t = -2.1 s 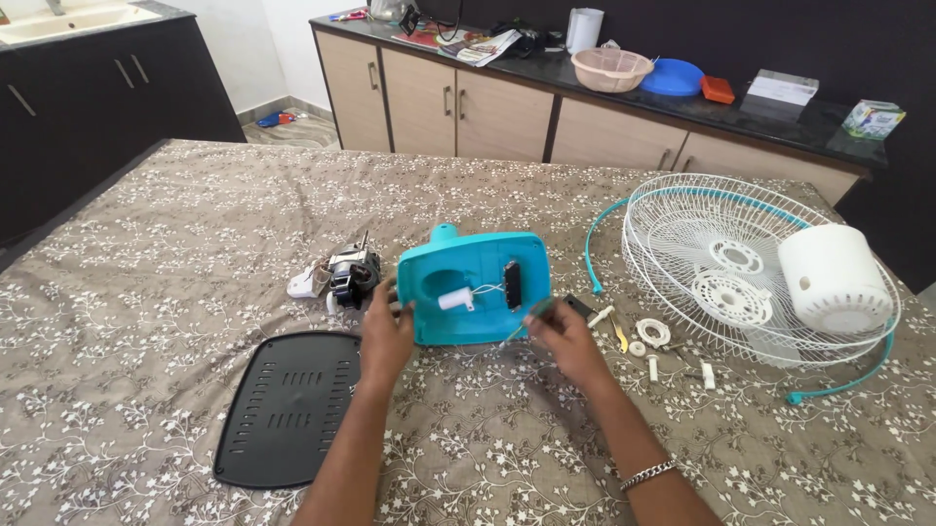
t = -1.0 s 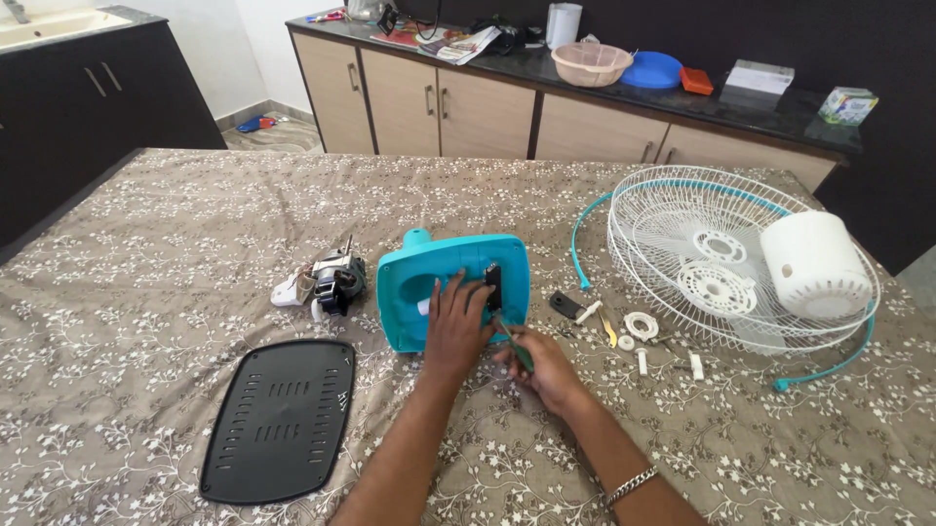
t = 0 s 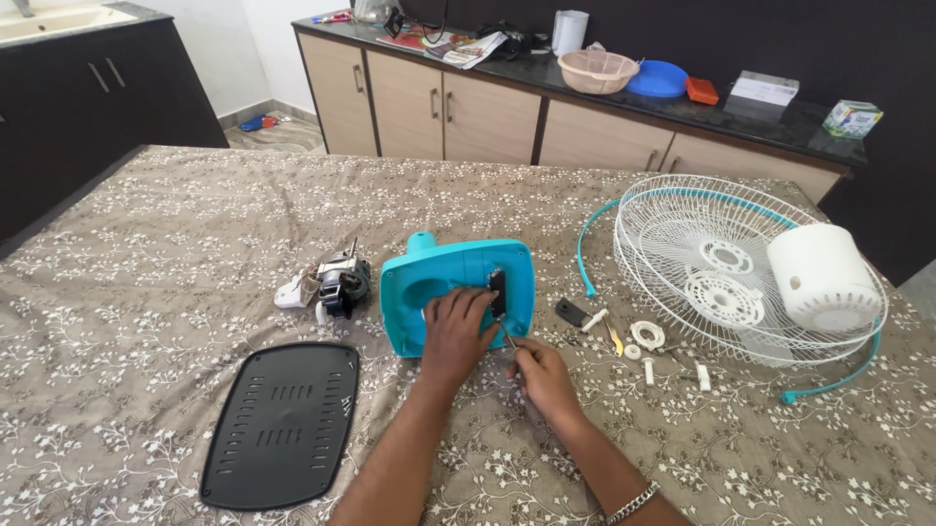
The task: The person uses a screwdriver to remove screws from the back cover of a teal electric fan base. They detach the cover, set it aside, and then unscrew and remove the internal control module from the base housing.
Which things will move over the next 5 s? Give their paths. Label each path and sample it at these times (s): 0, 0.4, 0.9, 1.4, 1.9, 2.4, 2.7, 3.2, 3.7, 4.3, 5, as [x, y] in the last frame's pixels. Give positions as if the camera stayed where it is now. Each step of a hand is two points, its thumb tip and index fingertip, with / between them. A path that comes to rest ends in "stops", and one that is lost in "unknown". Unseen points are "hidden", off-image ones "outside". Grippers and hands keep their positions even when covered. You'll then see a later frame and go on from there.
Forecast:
teal fan base housing: [458, 295] [460, 294] [465, 292] [470, 292] [484, 303] [458, 294] [463, 298] [453, 290] [455, 290] stops
green-handled screwdriver: [516, 346] [513, 345] [522, 332] [529, 327] [532, 330] [528, 324] [530, 328] [519, 342] stops
left hand: [499, 326]/[493, 292] [443, 297]/[420, 285] [397, 292]/[399, 283] [407, 294]/[402, 283] [413, 294]/[413, 286] [383, 293]/[384, 286] [408, 288]/[394, 286] [409, 292]/[387, 288] [409, 292]/[390, 290] stops
right hand: [520, 351]/[508, 338] [518, 350]/[507, 338] [527, 336]/[523, 347] [531, 341]/[524, 327] [521, 329]/[529, 321] [525, 334]/[522, 324] [522, 334]/[524, 323] [519, 350]/[514, 341] [516, 343]/[515, 341] [520, 341]/[510, 346] [516, 338]/[523, 335]

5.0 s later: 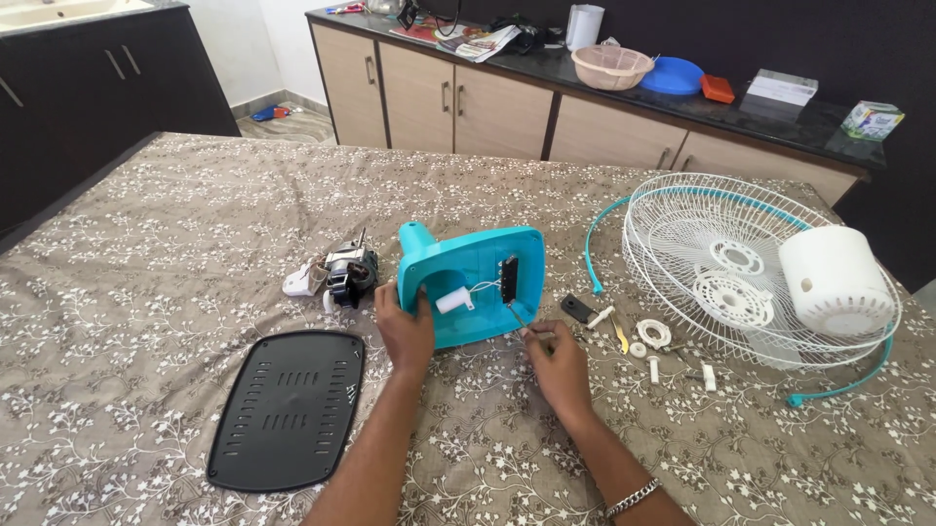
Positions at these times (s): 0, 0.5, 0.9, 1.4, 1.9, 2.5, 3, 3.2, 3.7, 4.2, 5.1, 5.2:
teal fan base housing: [471, 285] [468, 285] [467, 286] [467, 285] [467, 286] [469, 288] [500, 297] stops
left hand: [421, 288]/[407, 282] [420, 289]/[406, 282] [420, 289]/[407, 282] [420, 290]/[408, 283] [420, 289]/[408, 283] [421, 289]/[408, 283] [448, 296]/[437, 287] stops
right hand: [525, 332]/[531, 330] [524, 334]/[536, 334] [521, 344]/[523, 331] [517, 351]/[521, 338] [521, 354]/[515, 340] [532, 329]/[527, 320] [532, 327]/[541, 341] [536, 327]/[542, 339] [528, 334]/[543, 330] stops

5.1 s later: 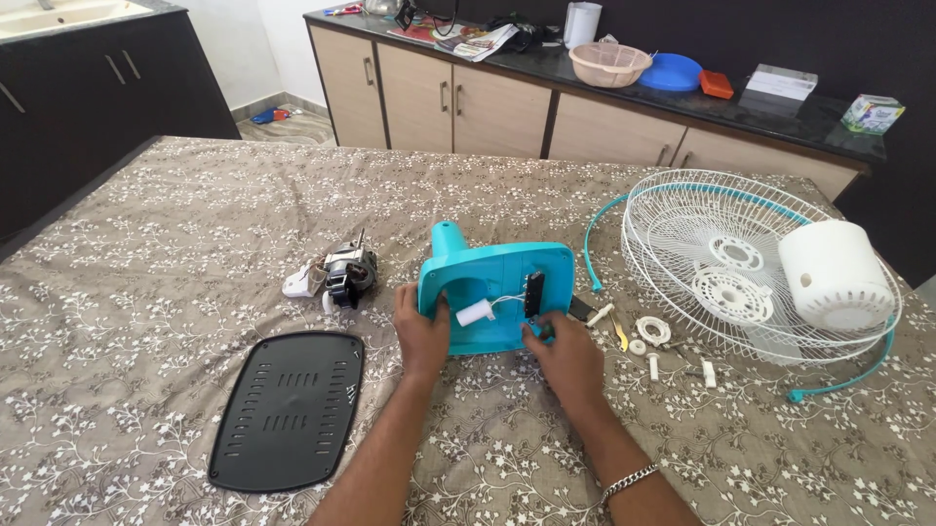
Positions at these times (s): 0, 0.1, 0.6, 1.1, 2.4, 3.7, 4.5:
teal fan base housing: [494, 295] [494, 296] [489, 293] [470, 283] stops
green-handled screwdriver: [541, 330] [541, 331] [535, 331] [533, 334] [519, 348] [507, 356] [508, 357]
left hand: [443, 296]/[432, 289] [443, 295]/[432, 289] [436, 294]/[422, 287] [417, 295]/[387, 274] [422, 334]/[423, 332] [356, 388]/[369, 365] [377, 379]/[385, 357]
right hand: [523, 330]/[542, 326] [525, 327]/[539, 327] [523, 335]/[536, 327] [518, 334]/[528, 327] [505, 350]/[504, 345] [495, 361]/[497, 352] [495, 360]/[497, 352]

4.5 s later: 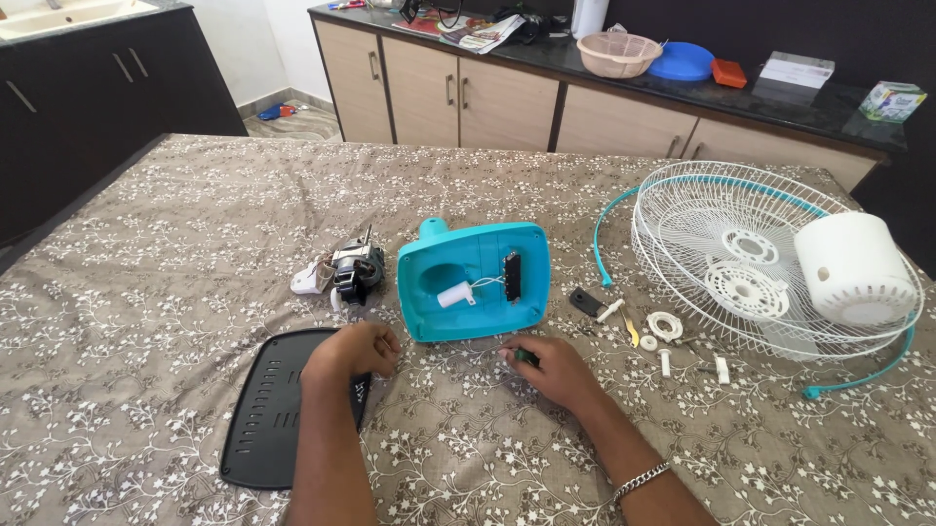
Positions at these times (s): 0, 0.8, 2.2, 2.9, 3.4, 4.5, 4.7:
green-handled screwdriver: [516, 354] [517, 354] [530, 290] [532, 289] [536, 283] [530, 275] [529, 277]
left hand: [385, 376]/[392, 353] [372, 339]/[353, 322] [509, 268]/[505, 253] [510, 267]/[508, 250] [511, 266]/[509, 253] stops
right hand: [503, 357]/[505, 349] [503, 359]/[505, 349] [523, 291]/[528, 275] [526, 289]/[527, 273] [531, 288]/[532, 272] [531, 290]/[531, 279] [529, 293]/[526, 282]

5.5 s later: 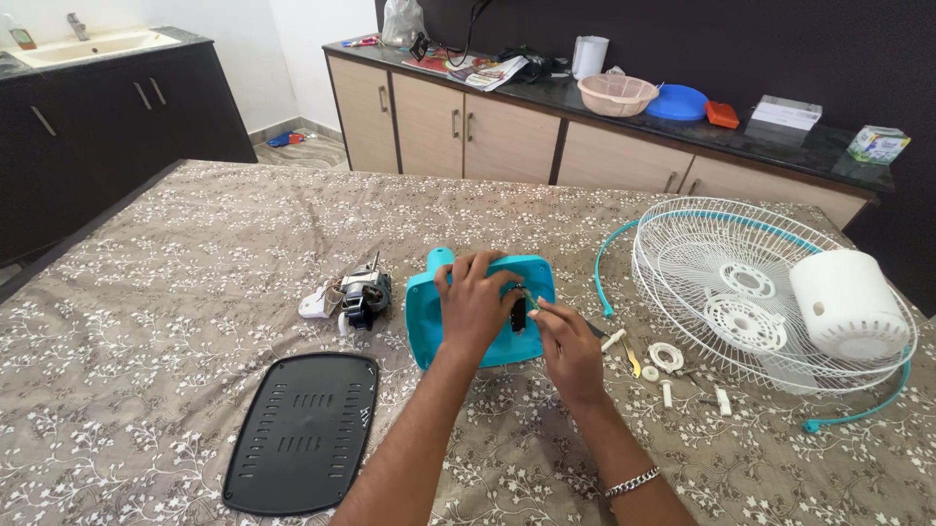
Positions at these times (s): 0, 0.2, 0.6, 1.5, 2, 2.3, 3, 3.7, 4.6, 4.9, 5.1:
green-handled screwdriver: [537, 307] [536, 307] [539, 309] [530, 304] [531, 307] [535, 313] [534, 316] [531, 307] [538, 314] [562, 305] [567, 310]
right hand: [538, 322]/[538, 310] [538, 321]/[536, 310] [534, 322]/[529, 302] [536, 326]/[521, 305] [536, 324]/[529, 310] [532, 327]/[521, 312] [524, 335]/[523, 320] [533, 326]/[525, 312] [529, 321]/[532, 301] [553, 309]/[554, 296] [553, 303]/[554, 299]

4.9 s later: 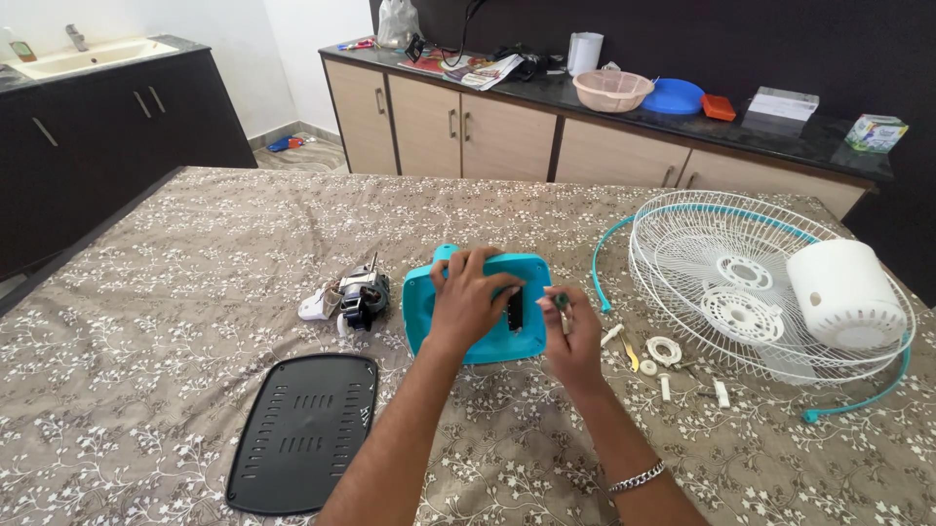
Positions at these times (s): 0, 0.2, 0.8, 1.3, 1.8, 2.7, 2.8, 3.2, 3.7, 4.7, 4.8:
green-handled screwdriver: [556, 300] [561, 305] [538, 314] [534, 317] [537, 319] [535, 338] [535, 338] [538, 336] [526, 343] [535, 340] [539, 337]
left hand: [511, 295]/[517, 287] [515, 295]/[514, 289] [512, 294]/[518, 290] [511, 298]/[518, 293] [508, 292]/[518, 283] [513, 355]/[508, 341] [512, 356]/[508, 341] [512, 354]/[507, 337] [496, 357]/[498, 346] [372, 371]/[364, 358] [376, 352]/[364, 343]
right hand: [547, 304]/[548, 291] [547, 299]/[548, 294] [525, 317]/[533, 311] [523, 320]/[530, 312] [527, 322]/[535, 308] [521, 341]/[527, 334] [520, 342]/[522, 337] [520, 345]/[518, 334] [513, 351]/[516, 333] [521, 342]/[522, 330] [525, 340]/[533, 328]

